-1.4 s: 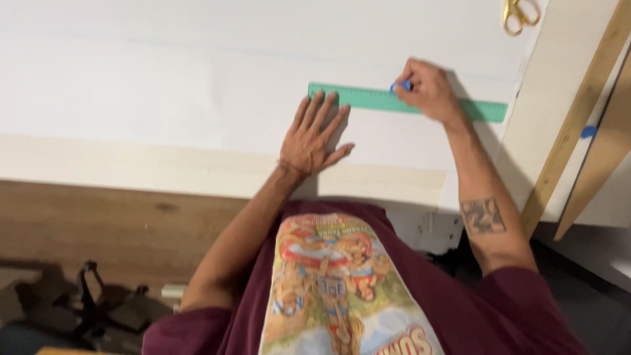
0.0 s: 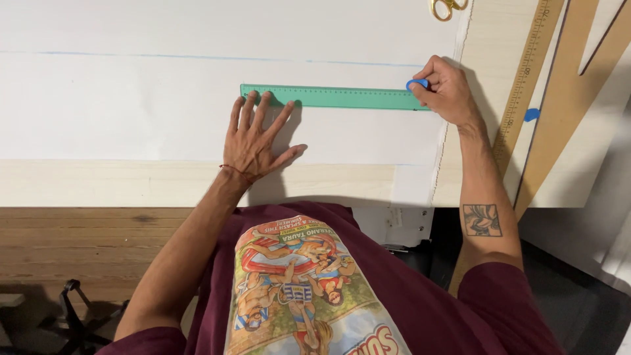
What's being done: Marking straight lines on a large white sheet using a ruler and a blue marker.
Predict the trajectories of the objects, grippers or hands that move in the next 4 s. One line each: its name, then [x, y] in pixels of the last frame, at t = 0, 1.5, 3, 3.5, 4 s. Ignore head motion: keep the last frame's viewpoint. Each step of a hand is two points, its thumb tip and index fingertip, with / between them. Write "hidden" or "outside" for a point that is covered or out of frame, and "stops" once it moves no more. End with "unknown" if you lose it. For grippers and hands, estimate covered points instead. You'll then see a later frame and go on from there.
green plastic ruler: [338, 98] [339, 93] [277, 135] [113, 152] outside
blue chalk marker: [418, 85] [416, 80] [372, 141] [211, 160] [46, 162]
left hand: [304, 148]/[293, 103] [306, 144]/[293, 100] [241, 173]/[228, 141] [91, 175]/[64, 154] outside
right hand: [411, 86]/[420, 86] [409, 85]/[411, 75] [366, 141]/[375, 136] [205, 158]/[212, 153] [40, 164]/[48, 159]

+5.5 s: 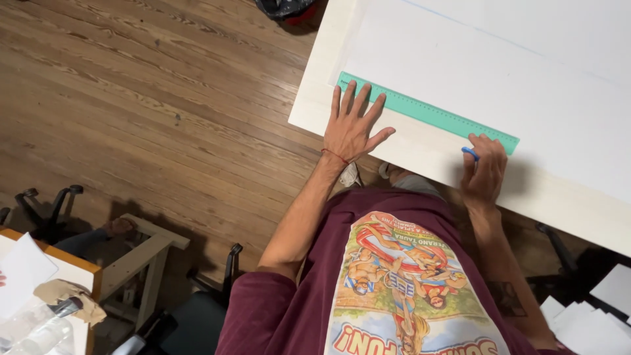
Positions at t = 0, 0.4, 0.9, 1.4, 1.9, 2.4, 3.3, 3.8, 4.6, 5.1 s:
green plastic ruler: [428, 113] [429, 114] [429, 114] [430, 111] [428, 111] [426, 111] [425, 111] [425, 113] [475, 134] [496, 143]
blue chalk marker: [470, 153] [470, 153] [470, 154] [471, 115] [423, 93] [422, 95] [421, 96] [422, 94] [522, 148] [534, 159]
left hand: [397, 130]/[386, 95] [396, 130]/[384, 94] [394, 129]/[383, 94] [396, 126]/[385, 94] [394, 125]/[384, 93] [394, 124]/[383, 93] [393, 125]/[382, 93] [393, 126]/[383, 94] [432, 157]/[430, 123] [446, 166]/[451, 132]
right hand: [464, 155]/[470, 146] [469, 151]/[471, 152] [465, 149]/[469, 149] [468, 114]/[475, 108] [419, 91]/[426, 92] [416, 92]/[424, 94] [415, 94]/[422, 95] [416, 93]/[422, 94] [519, 142]/[524, 143] [530, 157]/[532, 154]

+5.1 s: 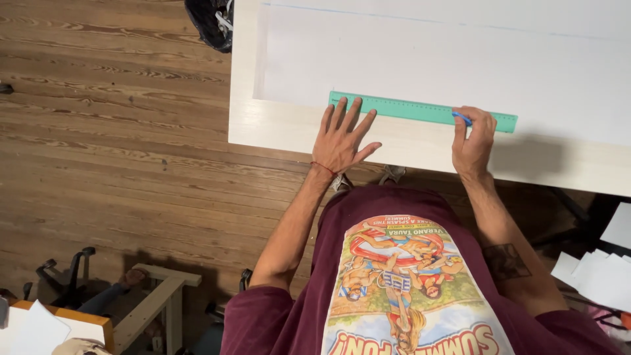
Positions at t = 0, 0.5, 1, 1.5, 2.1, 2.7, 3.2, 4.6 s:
blue chalk marker: [461, 117] [443, 100] [416, 93] [415, 92] [415, 92] [436, 69] [492, 91] [485, 101]
right hand: [456, 116]/[460, 113] [438, 98]/[445, 90] [410, 90]/[415, 92] [409, 89]/[415, 91] [409, 90]/[414, 92] [435, 62]/[438, 67] [489, 90]/[492, 88] [475, 103]/[485, 101]

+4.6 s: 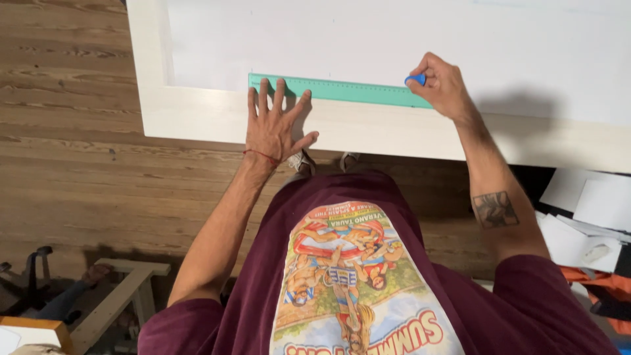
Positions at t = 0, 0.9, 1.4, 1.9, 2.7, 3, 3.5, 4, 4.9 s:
green plastic ruler: [344, 92] [347, 90] [345, 90] [344, 91] [344, 91] [343, 90] [344, 93] [434, 119] [499, 104]
blue chalk marker: [415, 80] [378, 66] [338, 72] [338, 72] [340, 73] [339, 73] [395, 78] [474, 140] [538, 131]
left hand: [318, 135]/[309, 91] [318, 135]/[309, 90] [319, 136]/[310, 89] [320, 136]/[310, 90] [319, 137]/[309, 92] [320, 135]/[310, 89] [319, 134]/[309, 93] [386, 159]/[388, 124] [449, 150]/[450, 108]
right hand: [406, 82]/[415, 80] [372, 68]/[376, 65] [332, 72]/[340, 72] [332, 71]/[339, 71] [332, 74]/[339, 74] [330, 73]/[338, 73] [388, 74]/[396, 72] [469, 136]/[473, 125] [532, 131]/[533, 126]

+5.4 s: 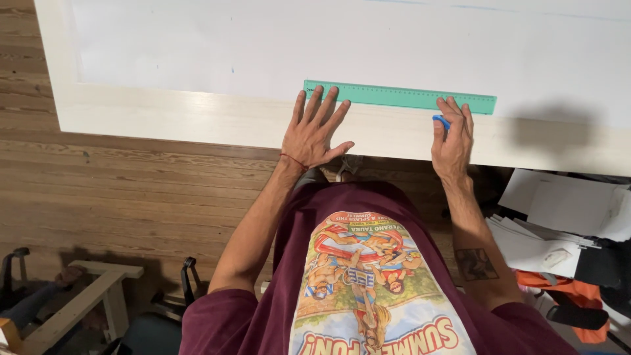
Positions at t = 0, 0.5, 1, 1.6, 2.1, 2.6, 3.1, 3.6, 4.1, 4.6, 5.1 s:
green plastic ruler: [399, 97] [399, 96] [396, 95] [396, 96] [396, 96] [406, 98] [471, 103] [478, 101] stops
blue chalk marker: [442, 121] [391, 77] [391, 81] [392, 79] [393, 80] [460, 85] [517, 110] [518, 109] [516, 92] [469, 80] [466, 84]
left hand: [357, 145]/[352, 101] [355, 143]/[348, 99] [355, 142]/[348, 99] [355, 144]/[350, 101] [355, 144]/[350, 101] [368, 147]/[360, 103] [424, 149]/[422, 107] [424, 146]/[425, 104] stops
right hand: [434, 121]/[439, 118] [386, 77]/[389, 74] [387, 81]/[392, 80] [388, 81]/[389, 74] [389, 82]/[391, 76] [461, 84]/[467, 77] [515, 109]/[519, 106] [517, 108]/[522, 105] [519, 91]/[524, 86] [465, 77]/[469, 79] [460, 80]/[466, 82]

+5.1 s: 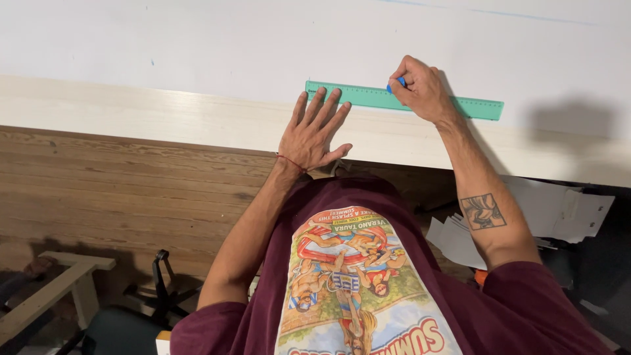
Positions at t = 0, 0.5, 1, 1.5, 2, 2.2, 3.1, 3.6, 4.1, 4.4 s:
green plastic ruler: [404, 101] [403, 100] [402, 99] [404, 102] [405, 102] [402, 101] [401, 101] [402, 101] [402, 100] [429, 107]
blue chalk marker: [396, 85] [397, 82] [397, 81] [397, 82] [503, 70] [484, 82] [474, 92] [472, 89] [504, 81] [515, 123]
left hand: [354, 146]/[349, 103] [354, 145]/[349, 102] [353, 145]/[349, 102] [352, 147]/[349, 105] [359, 148]/[351, 101] [360, 147]/[355, 103] [362, 147]/[357, 104] [361, 147]/[359, 104] [359, 146]/[357, 105] [383, 149]/[380, 112]
right hand: [390, 81]/[397, 84] [392, 80]/[399, 82] [392, 79]/[400, 81] [389, 80]/[395, 85] [503, 66]/[508, 63] [483, 80]/[487, 78] [473, 94]/[478, 91] [470, 93]/[471, 84] [505, 82]/[511, 71] [511, 123]/[512, 119]

